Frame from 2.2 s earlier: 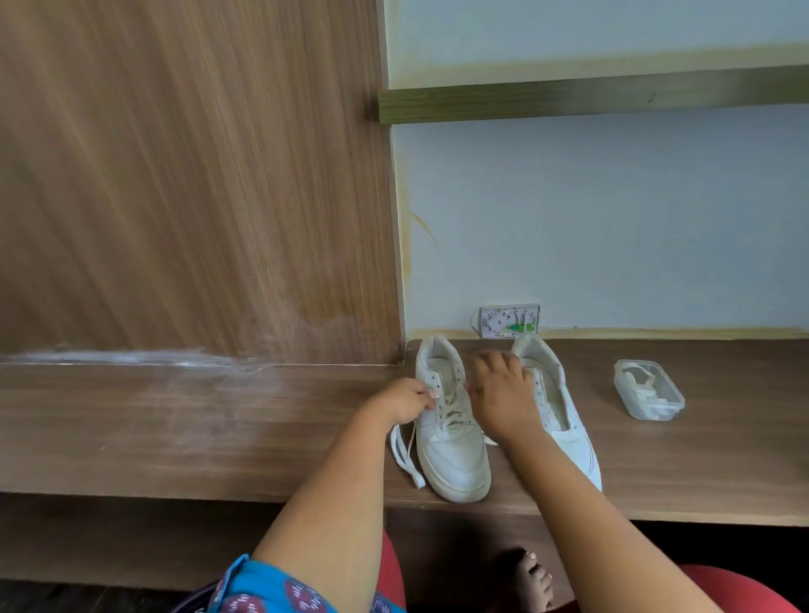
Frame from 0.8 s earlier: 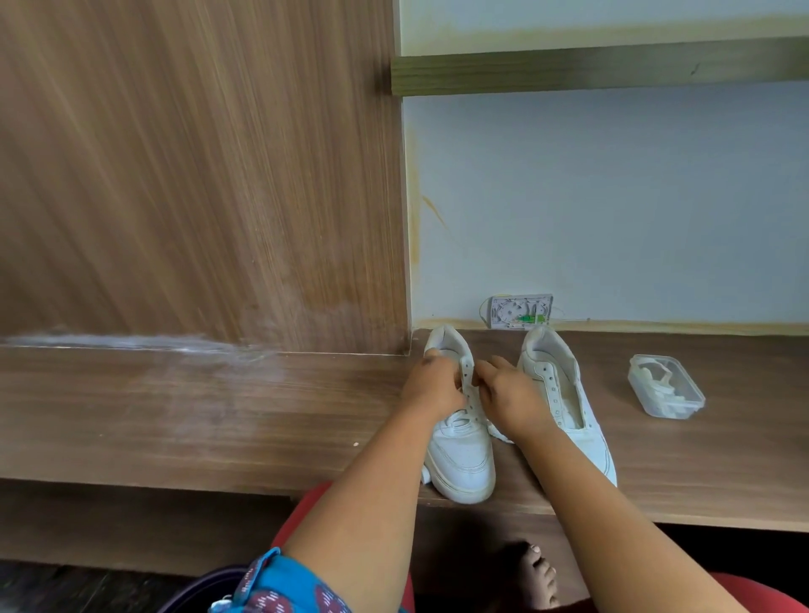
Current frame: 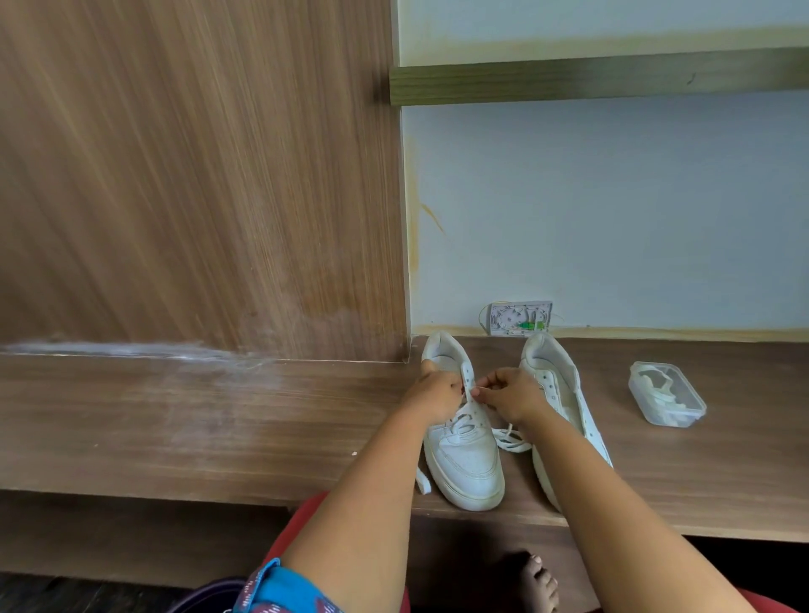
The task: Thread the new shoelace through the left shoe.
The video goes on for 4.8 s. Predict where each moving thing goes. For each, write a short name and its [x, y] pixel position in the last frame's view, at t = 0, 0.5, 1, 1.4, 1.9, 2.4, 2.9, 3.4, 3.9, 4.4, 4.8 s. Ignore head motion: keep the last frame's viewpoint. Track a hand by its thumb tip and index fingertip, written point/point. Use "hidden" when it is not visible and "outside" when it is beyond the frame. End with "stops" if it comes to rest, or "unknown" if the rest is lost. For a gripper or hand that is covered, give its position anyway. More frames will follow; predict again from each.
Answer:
white shoelace: [473, 415] [472, 414] [468, 413] [473, 395] [522, 349] [462, 358] [474, 364] [448, 387] [435, 397] [434, 405] [433, 410]
left hand: [453, 381]/[455, 397] [463, 392]/[461, 396] [462, 397]/[461, 394] [458, 378]/[467, 371] [506, 323]/[508, 345] [430, 319]/[441, 334] [464, 331]/[470, 353] [409, 404]/[406, 410] [397, 382]/[387, 364] [443, 355]/[447, 370] [434, 403]/[434, 404]
right hand: [472, 392]/[478, 392] [473, 385]/[481, 393] [479, 384]/[476, 386] [490, 373]/[514, 389] [532, 332]/[526, 339] [548, 366]/[545, 385] [518, 362]/[525, 374] [518, 342]/[505, 326] [473, 350]/[467, 356] [441, 346]/[444, 358] [453, 368]/[446, 370]

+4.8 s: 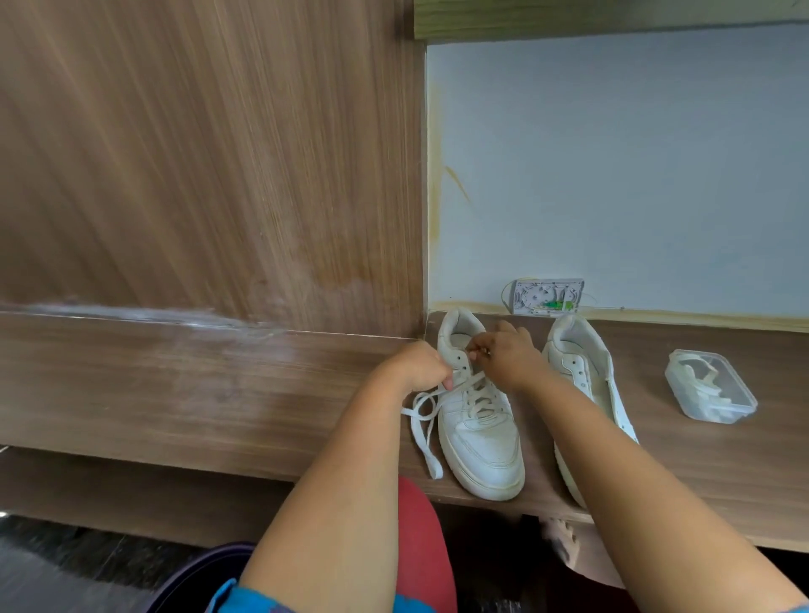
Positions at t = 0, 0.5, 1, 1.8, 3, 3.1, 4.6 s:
white shoelace: [449, 392] [449, 393] [452, 393] [449, 391] [463, 375] [475, 363] [473, 382]
left hand: [450, 384]/[450, 386] [450, 378]/[457, 387] [453, 381]/[453, 389] [467, 349]/[449, 375] [457, 351]/[453, 376] [456, 352]/[454, 373] [465, 380]/[465, 379]
right hand: [472, 348]/[464, 349] [479, 356]/[466, 359] [477, 362]/[466, 366] [482, 350]/[485, 359] [511, 323]/[506, 329] [570, 291]/[561, 291] [485, 331]/[486, 349]

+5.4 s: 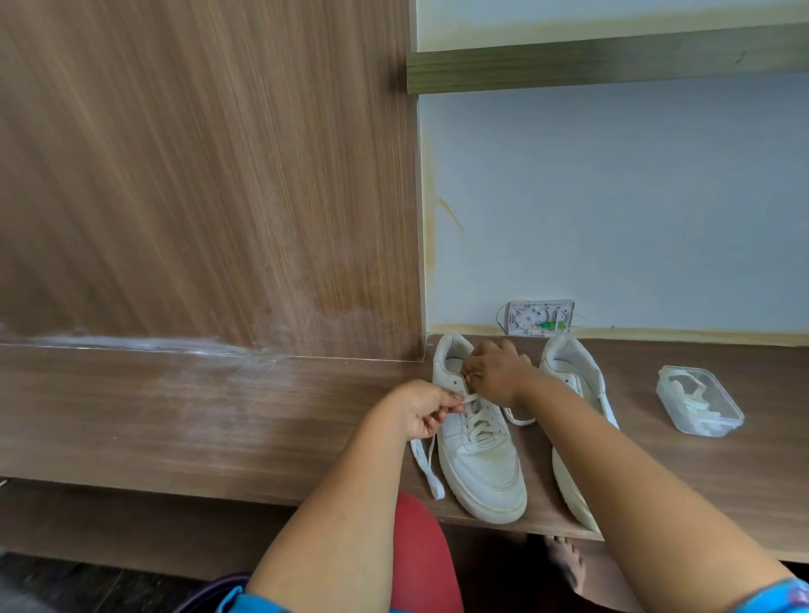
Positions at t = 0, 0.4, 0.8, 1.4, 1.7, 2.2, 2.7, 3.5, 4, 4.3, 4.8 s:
white shoelace: [471, 403] [470, 404] [470, 397] [475, 397] [479, 409] [488, 382] [501, 399] [508, 405] [479, 395] [467, 398] [476, 410]
left hand: [461, 402]/[460, 402] [460, 396]/[457, 399] [458, 372]/[465, 361] [467, 393]/[442, 371] [478, 390]/[473, 413] [477, 316]/[483, 335] [483, 351]/[482, 376] [511, 331]/[504, 329] [465, 293]/[470, 299] [371, 337]/[337, 344] [460, 375]/[461, 385]
right hand: [467, 374]/[456, 373] [464, 375]/[461, 378] [459, 359]/[459, 379] [494, 349]/[498, 330] [498, 404]/[488, 378] [508, 388]/[511, 390] [525, 393]/[521, 374] [531, 376]/[522, 390] [526, 385]/[525, 399] [500, 389]/[508, 396] [492, 383]/[494, 386]

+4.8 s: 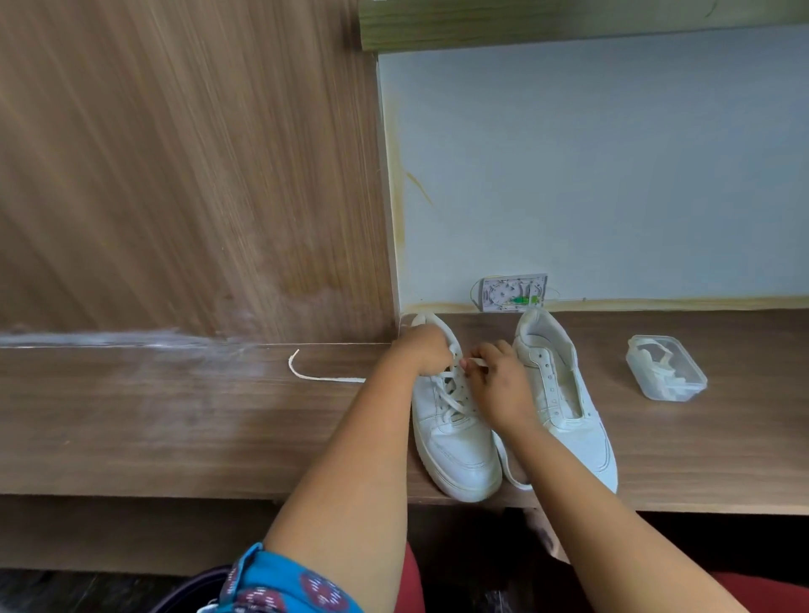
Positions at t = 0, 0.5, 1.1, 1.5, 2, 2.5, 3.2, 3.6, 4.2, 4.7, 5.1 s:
white sneaker with laces: [454, 417] [454, 415] [452, 414] [451, 411] [451, 413] [452, 415] [440, 410] [460, 419] [468, 425] stops
white shoelace: [451, 389] [451, 388] [438, 357] [450, 377] [416, 348] [446, 375] [434, 365] [443, 368] [459, 373] [461, 384] [469, 382]
left hand: [434, 355]/[435, 365] [447, 367]/[446, 369] [364, 303]/[365, 304] [453, 347]/[454, 341] [316, 299]/[317, 297] [447, 348]/[448, 358] [430, 335]/[423, 351] [445, 331]/[437, 358] [459, 329]/[456, 349] [465, 337]/[458, 356] [471, 343]/[465, 359]
right hand: [467, 362]/[469, 365] [459, 361]/[463, 362] [473, 352]/[449, 349] [477, 347]/[452, 346] [484, 352]/[459, 351] [479, 354]/[457, 351] [411, 446]/[475, 367] [437, 458]/[495, 376] [489, 355]/[478, 333] [469, 353]/[465, 333] [488, 342]/[480, 340]

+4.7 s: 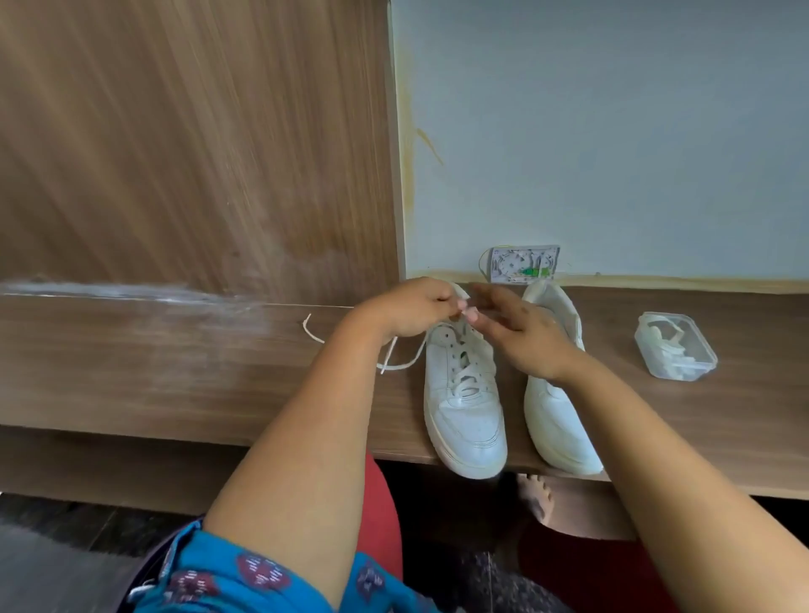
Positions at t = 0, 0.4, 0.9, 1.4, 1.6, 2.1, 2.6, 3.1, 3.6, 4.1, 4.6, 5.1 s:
white shoelace: [458, 346] [467, 345] [460, 342] [456, 350] [454, 346] [447, 344] [446, 342] [421, 356] [400, 327] [428, 347] [412, 342] [420, 348]
left hand: [465, 300]/[457, 319] [471, 306]/[464, 322] [459, 311]/[440, 325] [452, 328]/[439, 340] [445, 331]/[440, 342] [424, 340]/[423, 343] [445, 340]/[431, 354] [405, 349]/[378, 352] [356, 304]/[348, 315] [448, 334]/[430, 345] [407, 342]/[405, 340] [444, 335]/[442, 352]
right hand: [468, 316]/[465, 296] [488, 306]/[481, 305] [467, 320]/[472, 329] [468, 324]/[470, 325] [462, 328]/[461, 330] [452, 331]/[452, 342] [462, 337]/[455, 333] [464, 337]/[456, 330] [467, 337]/[461, 320] [481, 326]/[458, 325] [487, 325]/[466, 328] [458, 319]/[454, 328]

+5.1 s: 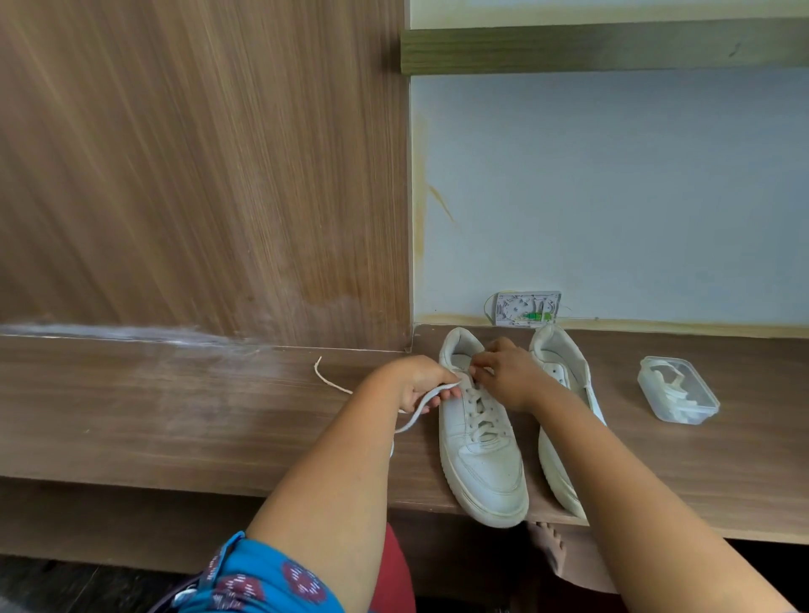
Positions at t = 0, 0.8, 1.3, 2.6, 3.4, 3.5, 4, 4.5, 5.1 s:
white shoelace: [436, 393] [432, 383] [434, 393] [436, 392] [424, 399] [423, 399] [442, 373] [458, 356] [445, 347]
left hand: [459, 381]/[459, 398] [461, 381]/[458, 388] [459, 391]/[452, 383] [450, 382]/[449, 378] [440, 385]/[434, 381] [438, 386]/[431, 381] [434, 377]/[424, 381] [471, 294]/[480, 307] [446, 291]/[427, 264]
right hand: [473, 365]/[467, 373] [471, 376]/[470, 380] [466, 379]/[462, 374] [462, 381]/[458, 376] [453, 365]/[445, 356] [456, 364]/[448, 358] [474, 325]/[472, 335] [498, 285]/[477, 293] [523, 316]/[515, 312]

